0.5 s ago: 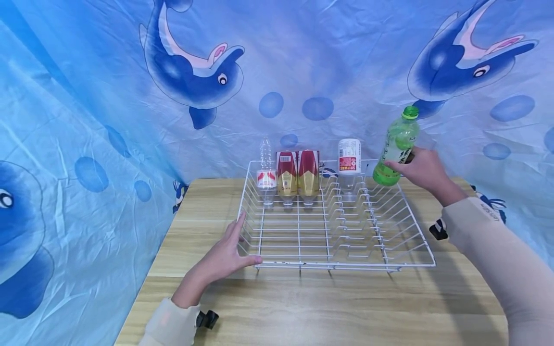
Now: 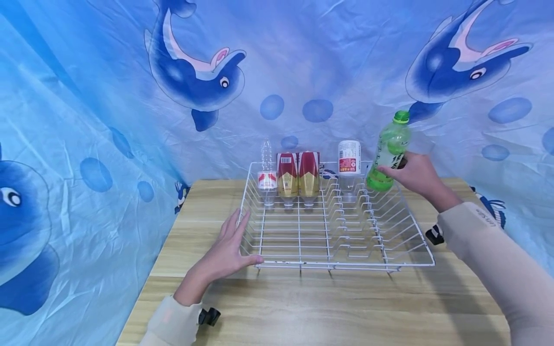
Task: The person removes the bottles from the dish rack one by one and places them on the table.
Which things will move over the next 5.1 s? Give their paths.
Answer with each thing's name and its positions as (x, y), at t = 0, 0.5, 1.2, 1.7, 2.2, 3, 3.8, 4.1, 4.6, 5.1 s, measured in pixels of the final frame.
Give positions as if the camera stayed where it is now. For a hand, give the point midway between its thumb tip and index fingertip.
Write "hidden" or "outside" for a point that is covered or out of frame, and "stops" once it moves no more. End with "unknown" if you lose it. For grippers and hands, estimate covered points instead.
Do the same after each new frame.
green tea plastic bottle: (390, 152) (381, 160) (374, 165) (371, 167) (363, 172) (353, 171) (350, 174) (350, 174) (348, 175) (345, 176)
left hand: (251, 235) (257, 229) (272, 210) (277, 197) (287, 189) (318, 194) (340, 205) stops
right hand: (381, 164) (373, 174) (367, 177) (363, 181) (356, 185) (345, 186) (340, 191) (340, 192) (337, 194) (336, 195)

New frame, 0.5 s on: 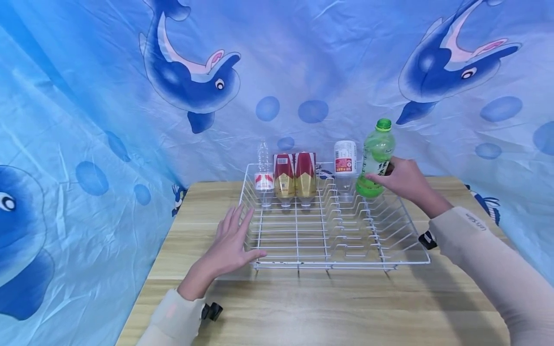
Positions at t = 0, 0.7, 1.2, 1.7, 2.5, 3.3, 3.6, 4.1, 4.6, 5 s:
green tea plastic bottle: (376, 160) (369, 164) (366, 166) (359, 172) (349, 171) (345, 174) (345, 174) (344, 174) (341, 175) (337, 175)
left hand: (255, 229) (269, 210) (274, 198) (284, 190) (314, 194) (337, 204) stops
right hand: (368, 173) (362, 176) (359, 180) (352, 184) (341, 186) (336, 191) (336, 191) (333, 193) stops

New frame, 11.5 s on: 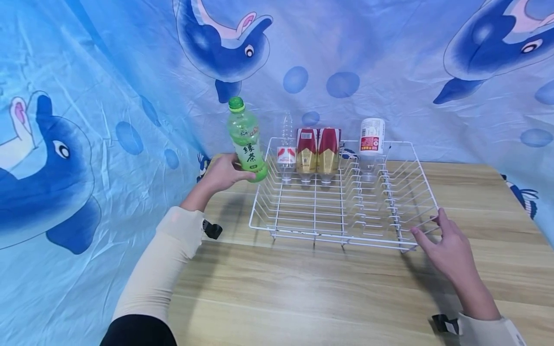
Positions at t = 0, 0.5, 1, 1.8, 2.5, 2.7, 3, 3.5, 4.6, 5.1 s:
green tea plastic bottle: (247, 140) (240, 140) (235, 146) (242, 156) (244, 164) (243, 165) (243, 167) (244, 169) stops
left hand: (248, 169) (242, 168) (239, 170) (244, 177) (245, 185) (245, 187) stops

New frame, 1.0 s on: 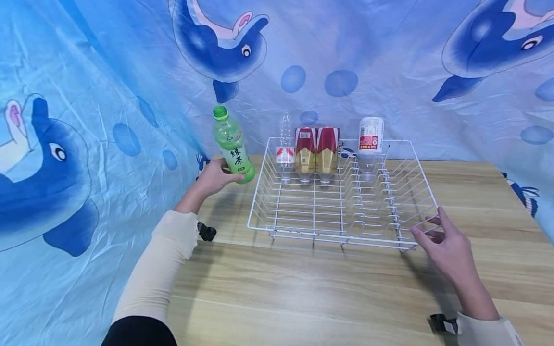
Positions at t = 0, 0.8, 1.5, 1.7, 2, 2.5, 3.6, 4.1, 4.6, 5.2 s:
green tea plastic bottle: (233, 146) (240, 157) (242, 164) (242, 166) (242, 167) (242, 169) stops
left hand: (237, 171) (242, 178) (243, 185) (244, 187) (243, 188) (244, 189) (244, 189) (241, 191) (225, 185) (234, 158)

